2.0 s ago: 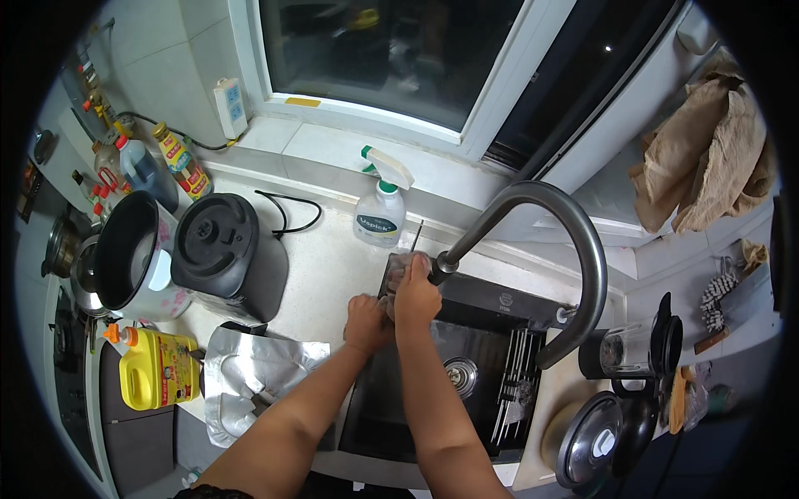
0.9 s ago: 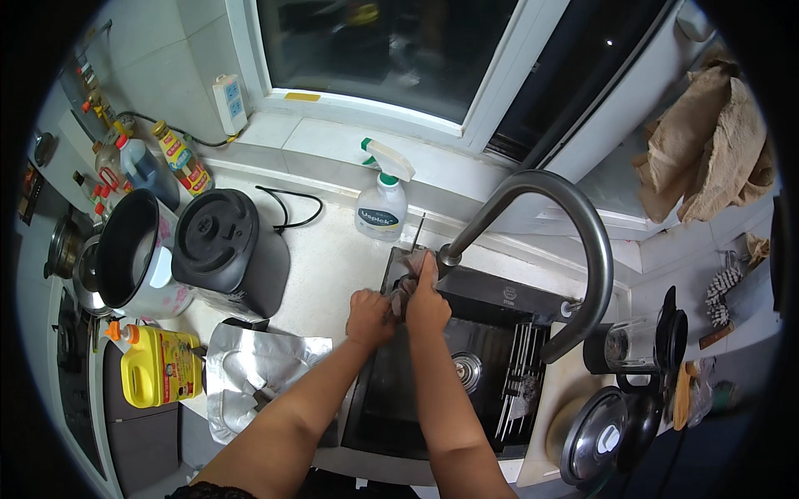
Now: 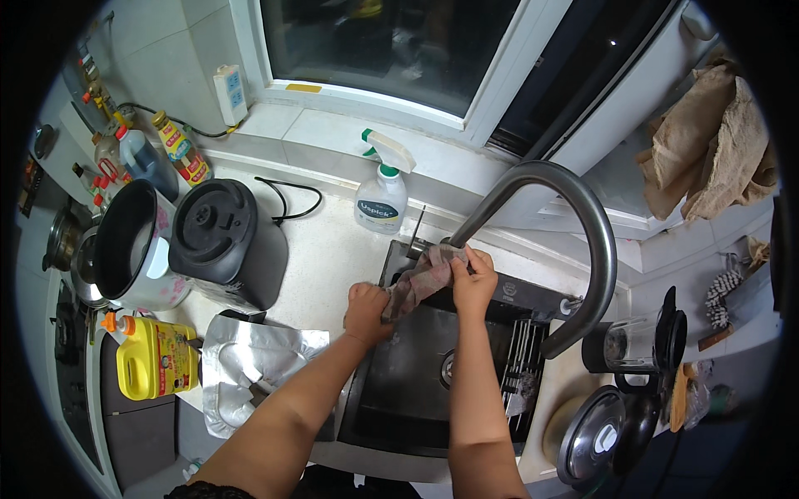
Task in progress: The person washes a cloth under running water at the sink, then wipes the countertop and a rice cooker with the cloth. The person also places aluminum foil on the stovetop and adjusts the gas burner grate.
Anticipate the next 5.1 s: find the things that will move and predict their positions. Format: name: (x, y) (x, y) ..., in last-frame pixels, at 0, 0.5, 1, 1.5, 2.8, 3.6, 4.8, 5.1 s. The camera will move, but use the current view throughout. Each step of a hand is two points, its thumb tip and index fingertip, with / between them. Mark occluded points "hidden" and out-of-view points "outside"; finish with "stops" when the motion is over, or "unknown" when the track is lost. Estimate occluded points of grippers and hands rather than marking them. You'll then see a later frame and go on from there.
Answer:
right hand: (451, 261)/(464, 242) (461, 261)/(462, 241) (443, 260)/(458, 251) (448, 261)/(447, 247) (451, 262)/(450, 248) (462, 256)/(458, 237) stops

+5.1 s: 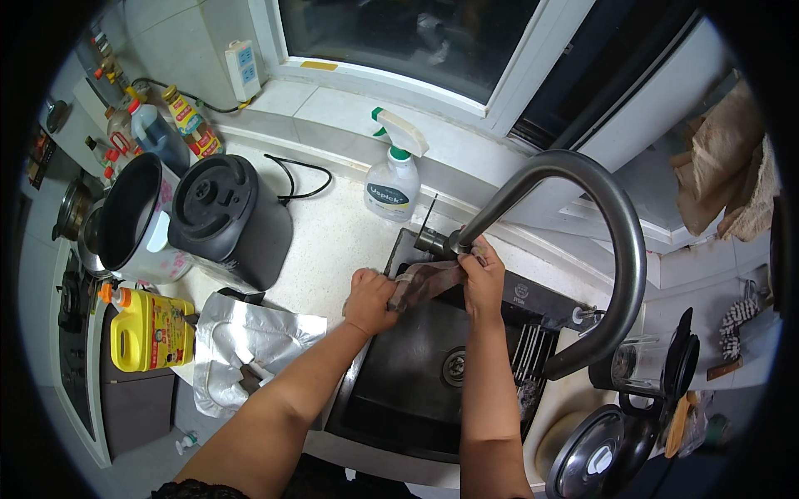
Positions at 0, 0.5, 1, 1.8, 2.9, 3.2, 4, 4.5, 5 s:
pinkish-grey dishcloth: (427, 281) (427, 280) (424, 282) (425, 279) (417, 254) (428, 245) (424, 290) (434, 288) (393, 245)
left hand: (394, 305)/(395, 290) (393, 305)/(395, 290) (391, 304)/(396, 288) (392, 301)/(397, 286) (400, 298)/(398, 288) (401, 299)/(400, 287) (403, 299)/(400, 289) (427, 304)/(424, 295) (381, 267)/(374, 260)
right hand: (460, 253)/(467, 227) (458, 252)/(469, 226) (461, 263)/(474, 244) (467, 254)/(472, 242) (427, 249)/(433, 238) (416, 263)/(441, 237) (462, 290)/(467, 277) (457, 268)/(462, 264) (404, 261)/(408, 244)

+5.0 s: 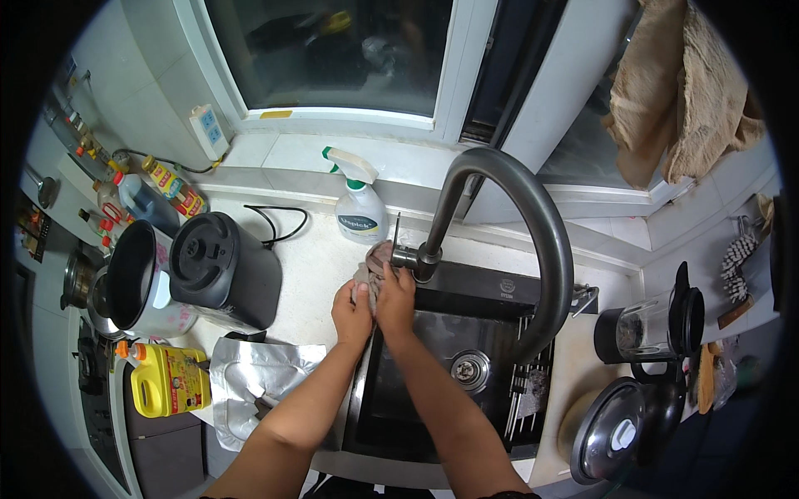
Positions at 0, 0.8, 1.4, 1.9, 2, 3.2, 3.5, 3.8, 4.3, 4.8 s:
pinkish-grey dishcloth: (375, 268) (405, 329) (462, 361) (452, 361) (449, 358) (429, 368) (437, 374) (446, 378) (439, 372) (440, 363)
left hand: (368, 291)/(361, 285) (410, 351)/(417, 341) (379, 251)/(396, 221) (396, 283)/(398, 255) (415, 311)/(409, 298) (421, 351)/(429, 351) (430, 352)/(432, 359) (441, 348)/(452, 358) (444, 358)/(445, 359) (407, 266)/(382, 248)
right hand: (388, 281)/(388, 264) (410, 330)/(397, 330) (470, 352)/(465, 347) (458, 350)/(454, 346) (452, 351)/(450, 348) (453, 349)/(443, 347) (450, 360)/(457, 347) (457, 377)/(462, 358) (426, 396)/(457, 343) (435, 376)/(442, 355)

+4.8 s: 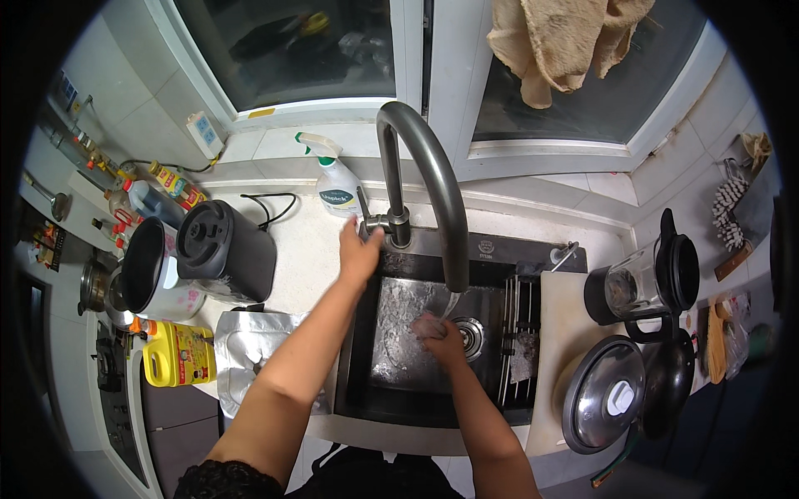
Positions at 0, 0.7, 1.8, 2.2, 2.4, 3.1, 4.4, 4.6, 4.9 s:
pinkish-grey dishcloth: (428, 328) (428, 336) (430, 364) (434, 361) (431, 360) (427, 353) (403, 350) (407, 352) (427, 379)
left hand: (384, 233)/(362, 220) (411, 304)/(410, 313) (440, 352)/(441, 353) (445, 369)/(443, 368) (446, 379)/(441, 371) (441, 374)/(434, 362) (364, 306)/(389, 314) (347, 310)/(403, 319) (402, 338)/(449, 347)
right hand: (423, 341)/(430, 321) (432, 338)/(432, 323) (426, 346)/(420, 331) (430, 339)/(423, 328) (428, 325)/(430, 343) (425, 321)/(428, 343) (436, 343)/(439, 331) (447, 340)/(448, 322) (442, 345)/(420, 344)

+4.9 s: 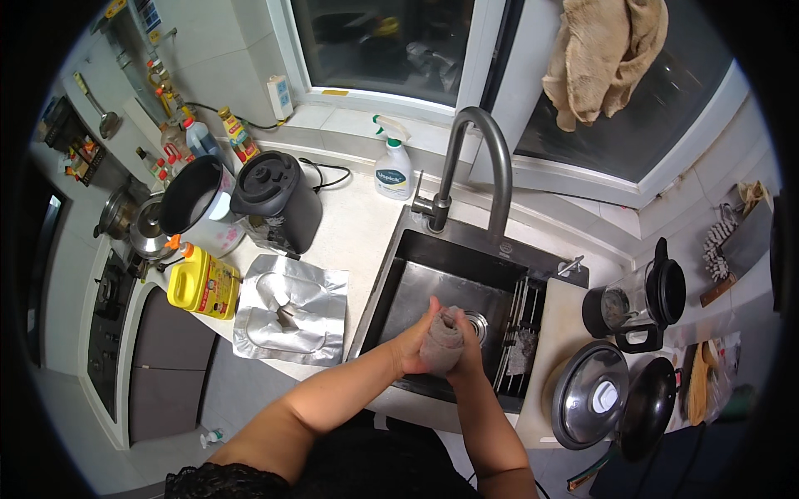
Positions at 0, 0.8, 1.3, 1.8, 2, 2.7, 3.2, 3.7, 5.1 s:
pinkish-grey dishcloth: (442, 341) (433, 309) (372, 278) (350, 249) (353, 246) (368, 240) (382, 278) (307, 216) (327, 211)
black blender base: (277, 202) (277, 202) (277, 202) (277, 202) (277, 202) (277, 202) (277, 202) (277, 202) (307, 199)
left hand: (430, 296)/(464, 318) (395, 276)/(395, 284) (375, 260)/(385, 273) (354, 228)/(348, 211) (367, 251)/(358, 207) (368, 247)/(375, 207) (370, 257)/(374, 248) (275, 227)/(262, 208) (270, 231)/(264, 205)
right hand: (461, 312)/(440, 310) (478, 291)/(455, 283) (414, 259)/(410, 262) (373, 246)/(384, 215) (379, 259)/(396, 205) (416, 235)/(424, 212) (474, 293)/(479, 284) (336, 205)/(335, 206) (351, 202)/(357, 193)

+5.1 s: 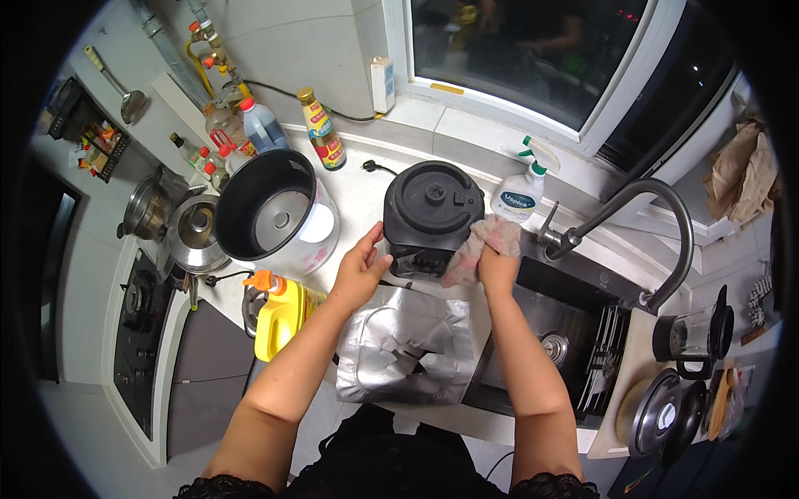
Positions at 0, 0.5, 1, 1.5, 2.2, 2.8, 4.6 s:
pinkish-grey dishcloth: (482, 248) (487, 263) (483, 212) (482, 255) stops
aluminum foil stove liners: (406, 346) (406, 347) (409, 348) (403, 344) (504, 345) (477, 368) (226, 433)
black gas burner grate: hidden (385, 331) (385, 331) (385, 331) (385, 331) (385, 331) (193, 456)
left hand: (390, 258)/(377, 223) (378, 331)/(358, 300) (393, 309)/(370, 273) (362, 340)/(338, 309) (453, 332)/(453, 316) (425, 356)/(424, 350) (208, 472)/(213, 468)
right hand: (489, 230)/(494, 219) (473, 270)/(479, 268) (482, 225)/(480, 212) (481, 282)/(488, 276) (558, 351)/(560, 352) (539, 358)/(536, 346) (236, 405)/(232, 372)

